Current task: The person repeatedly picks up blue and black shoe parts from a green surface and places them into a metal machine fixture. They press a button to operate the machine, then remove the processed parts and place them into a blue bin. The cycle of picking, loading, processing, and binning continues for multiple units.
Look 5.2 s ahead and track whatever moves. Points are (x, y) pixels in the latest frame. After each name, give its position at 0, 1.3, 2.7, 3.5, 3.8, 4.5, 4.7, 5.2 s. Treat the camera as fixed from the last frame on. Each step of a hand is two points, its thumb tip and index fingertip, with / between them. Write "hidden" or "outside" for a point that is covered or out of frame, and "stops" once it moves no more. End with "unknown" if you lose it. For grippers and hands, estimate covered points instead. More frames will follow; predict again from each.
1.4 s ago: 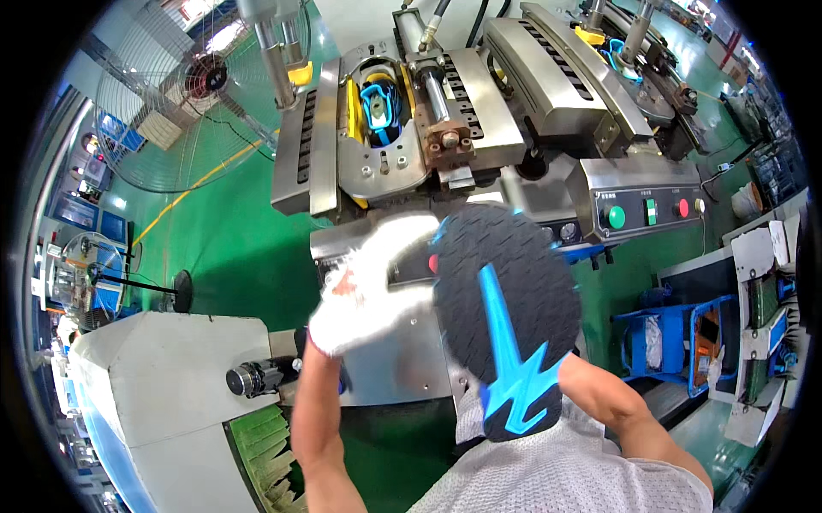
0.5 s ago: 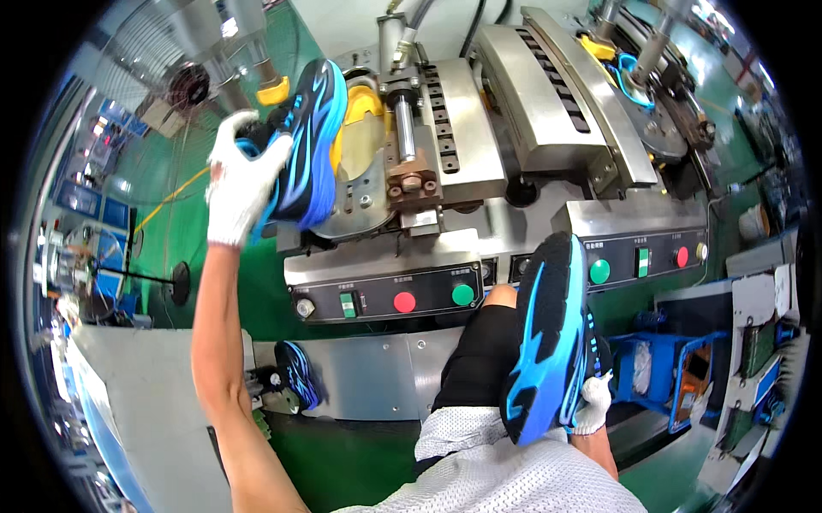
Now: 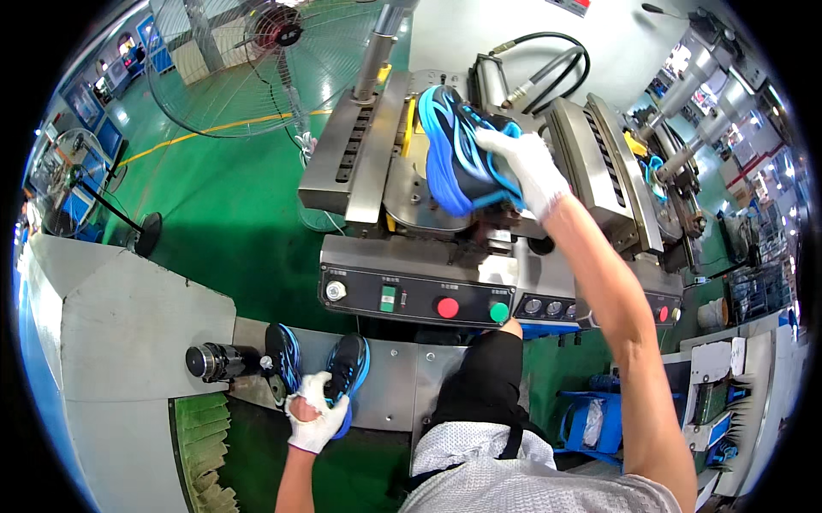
black and blue sneaker: (344, 378) (378, 393) (729, 398) hidden hidden hidden hidden (736, 397)
black and blue sneaker: (465, 151) (487, 106) stops
black and blue sneaker: hidden hidden hidden outside outside (306, 481) (352, 455) (620, 392)
left hand: (344, 400)/(328, 380) (364, 379)/(360, 377) (543, 426)/(554, 406) (286, 460)/(277, 455) outside (306, 480)/(294, 478) (338, 450)/(329, 443) (642, 357)/(668, 318)
right hand: (480, 139)/(484, 146) (469, 354)/(484, 304) (722, 390)/(718, 410) (563, 370)/(574, 348) (574, 349)/(580, 329) (515, 395)/(515, 358) (441, 456)/(430, 411) (592, 403)/(599, 378)

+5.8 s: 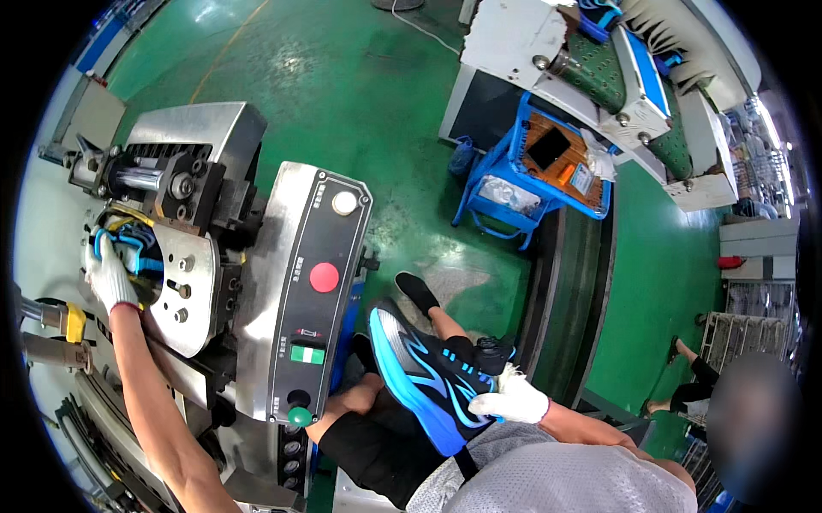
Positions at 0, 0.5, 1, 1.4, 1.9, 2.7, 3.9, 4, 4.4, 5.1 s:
black and blue sneaker: (131, 254) (231, 509) (347, 489) (343, 491) (366, 488) (706, 226) hidden hidden hidden hidden
black and blue sneaker: (434, 378) (353, 314) (141, 241) (108, 289) (81, 260) stops
left hand: (103, 231)/(94, 234) (240, 512)/(235, 508) (374, 496)/(369, 483) (375, 493)/(367, 484) (362, 474)/(348, 464) (594, 414)/(627, 393) outside outside outside outside
right hand: (467, 407)/(458, 363) (423, 322)/(426, 277) (143, 241)/(148, 200) (130, 289)/(123, 233) (320, 433)/(281, 384) (690, 260)/(695, 241) (457, 313)/(450, 281) (455, 312)/(444, 280) (451, 225)/(430, 204) outside

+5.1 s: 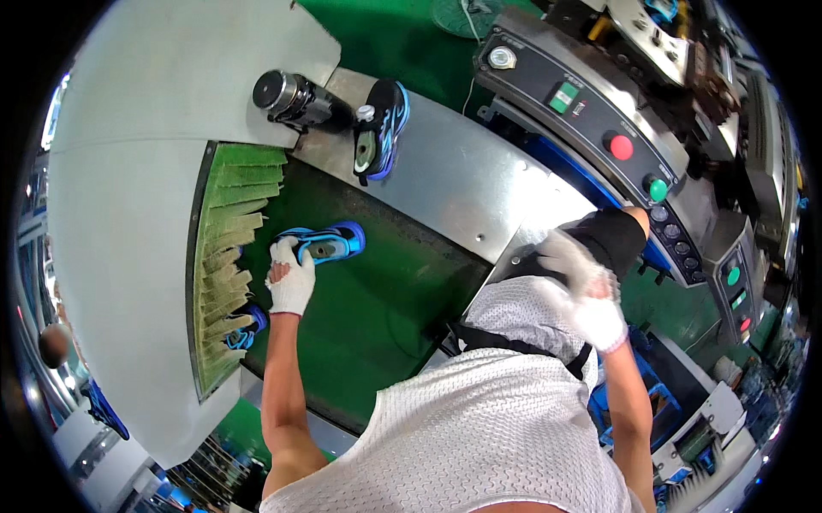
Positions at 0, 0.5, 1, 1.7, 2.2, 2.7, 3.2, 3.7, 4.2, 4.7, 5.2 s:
black and blue sneaker: (660, 9) (660, 9) outside (520, 45) (436, 172) (440, 163) (481, 203) (674, 383) (696, 465) hidden hidden
black and blue sneaker: (321, 244) (615, 273) (712, 314) (736, 206) (655, 5) outside hidden hidden hidden hidden hidden
left hand: (306, 250)/(298, 241) (558, 230)/(564, 192) outside (505, 63)/(487, 3) (437, 215)/(428, 182) (446, 209)/(426, 172) (483, 192)/(479, 179) (702, 369)/(698, 369) (642, 397)/(663, 397) (569, 268)/(570, 255) (267, 301)/(242, 304)
right hand: (539, 288)/(550, 240) (525, 277)/(537, 225) (645, 353)/(650, 306) (714, 257)/(709, 237) (663, 4)/(670, 8) outside (601, 210)/(640, 169) (637, 385)/(670, 383) (705, 447)/(691, 459) (692, 420)/(688, 424) (640, 320)/(658, 309)

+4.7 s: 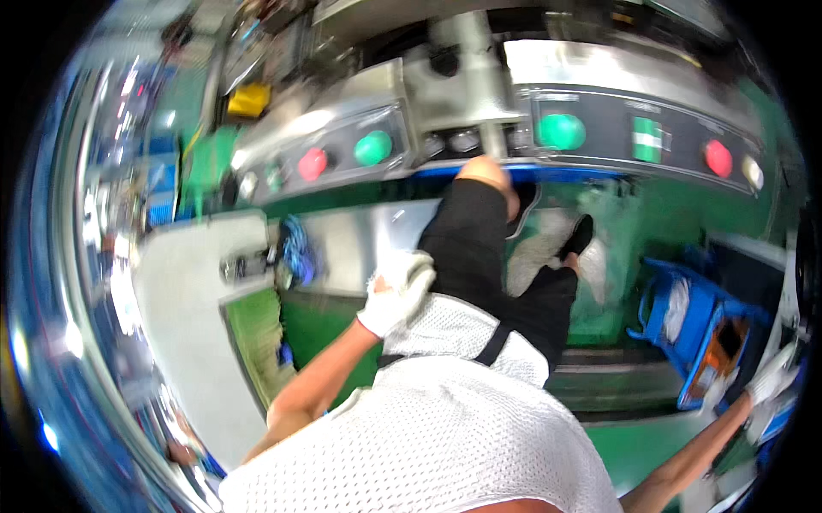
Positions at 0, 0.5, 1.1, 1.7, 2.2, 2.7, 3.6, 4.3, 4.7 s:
black and blue sneaker: hidden hidden hidden hidden hidden outside (433, 236) (436, 229) (438, 254)
black and blue sneaker: hidden (310, 416) (326, 408) (325, 315) (477, 285) (619, 289) outside outside hidden
left hand: (423, 276)/(422, 265) (314, 385)/(300, 391) (311, 412)/(315, 420) (338, 311)/(330, 305) (483, 252)/(506, 194) outside (435, 265)/(466, 265) (439, 270)/(459, 263) (454, 263)/(473, 253)
right hand: (778, 331)/(780, 335) (610, 258)/(631, 228) (626, 231)/(635, 200) (372, 319)/(369, 273) (465, 287)/(504, 254) (581, 337)/(579, 344) unknown

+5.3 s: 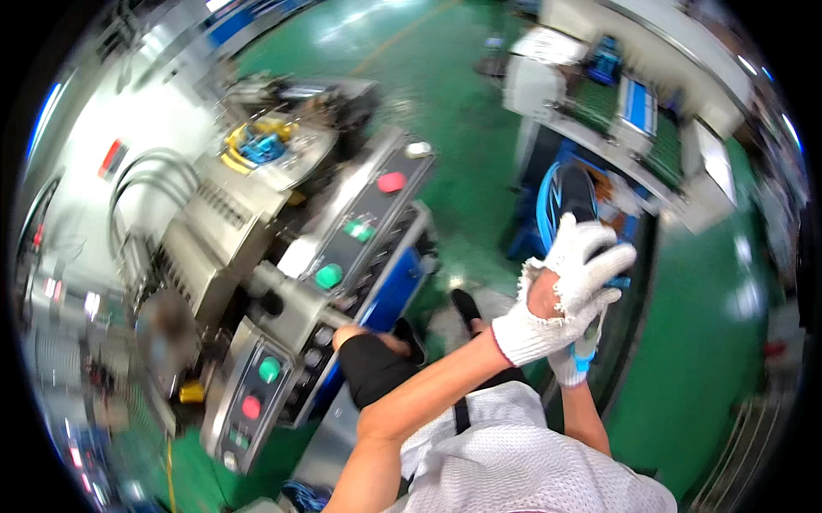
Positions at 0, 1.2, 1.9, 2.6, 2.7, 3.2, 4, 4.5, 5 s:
black and blue sneaker: (148, 325) (148, 325) (148, 325) (148, 325) (148, 325) (189, 331) (262, 495) (297, 487) (294, 483)
black and blue sneaker: outside outside outside (318, 476) (289, 457) (370, 336) (179, 365) (196, 312) (173, 338)
left hand: (601, 299)/(623, 256) (362, 486)/(364, 489) outside (295, 485)/(282, 463) (260, 456)/(251, 433) (187, 317)/(168, 328) (302, 497)/(284, 500) (356, 491)/(331, 494) (344, 478)/(325, 488)
right hand: (578, 306)/(581, 272) (569, 228)/(577, 210) (499, 209)/(493, 189) (342, 433)/(344, 444) (334, 425)/(329, 426) (403, 348)/(395, 325) (199, 352)/(198, 342) (184, 313)/(188, 296) (176, 353)/(181, 330)

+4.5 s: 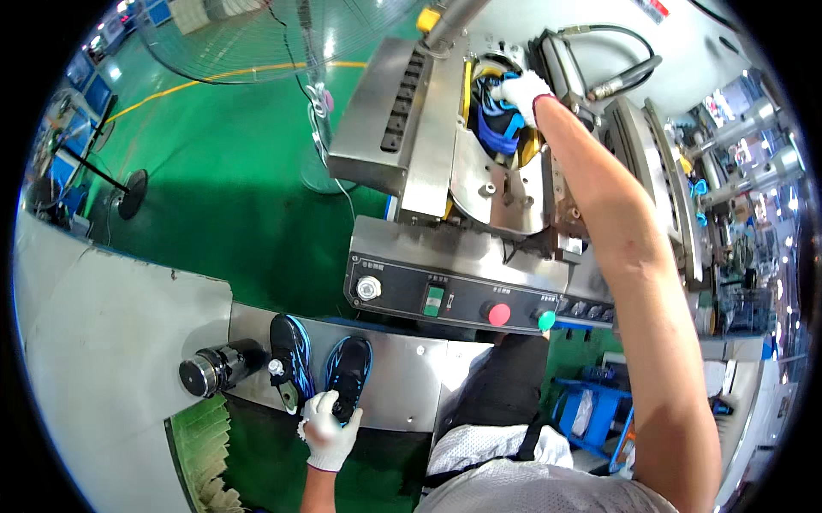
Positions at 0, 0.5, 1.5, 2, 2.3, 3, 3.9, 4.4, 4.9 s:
black and blue sneaker: (347, 374) (365, 379) (696, 447) hidden hidden hidden hidden (753, 408) hidden
black and blue sneaker: (697, 192) (697, 192) (697, 192) (697, 192) (697, 192) (697, 192) (697, 192) (697, 192) (644, 198)
black and blue sneaker: (498, 115) (499, 100) (505, 74) (505, 74) (505, 74) (505, 74) (505, 74) (505, 74) hidden
black and blue sneaker: hidden hidden hidden hidden hidden outside (420, 430) (618, 396) (616, 393)
left hand: (355, 414)/(333, 395) (365, 394)/(330, 379) (654, 431)/(663, 428) (596, 443)/(607, 429) (547, 411)/(540, 395) outside (444, 448)/(441, 440) (691, 323)/(713, 294) (661, 181)/(657, 165)
right hand: (489, 94)/(502, 95) (475, 105)/(489, 103) (605, 442)/(646, 423) (682, 419)/(683, 419) (693, 418)/(692, 418) (585, 345)/(593, 323) (465, 456)/(461, 428) (617, 421)/(618, 398) (568, 441)/(570, 444)

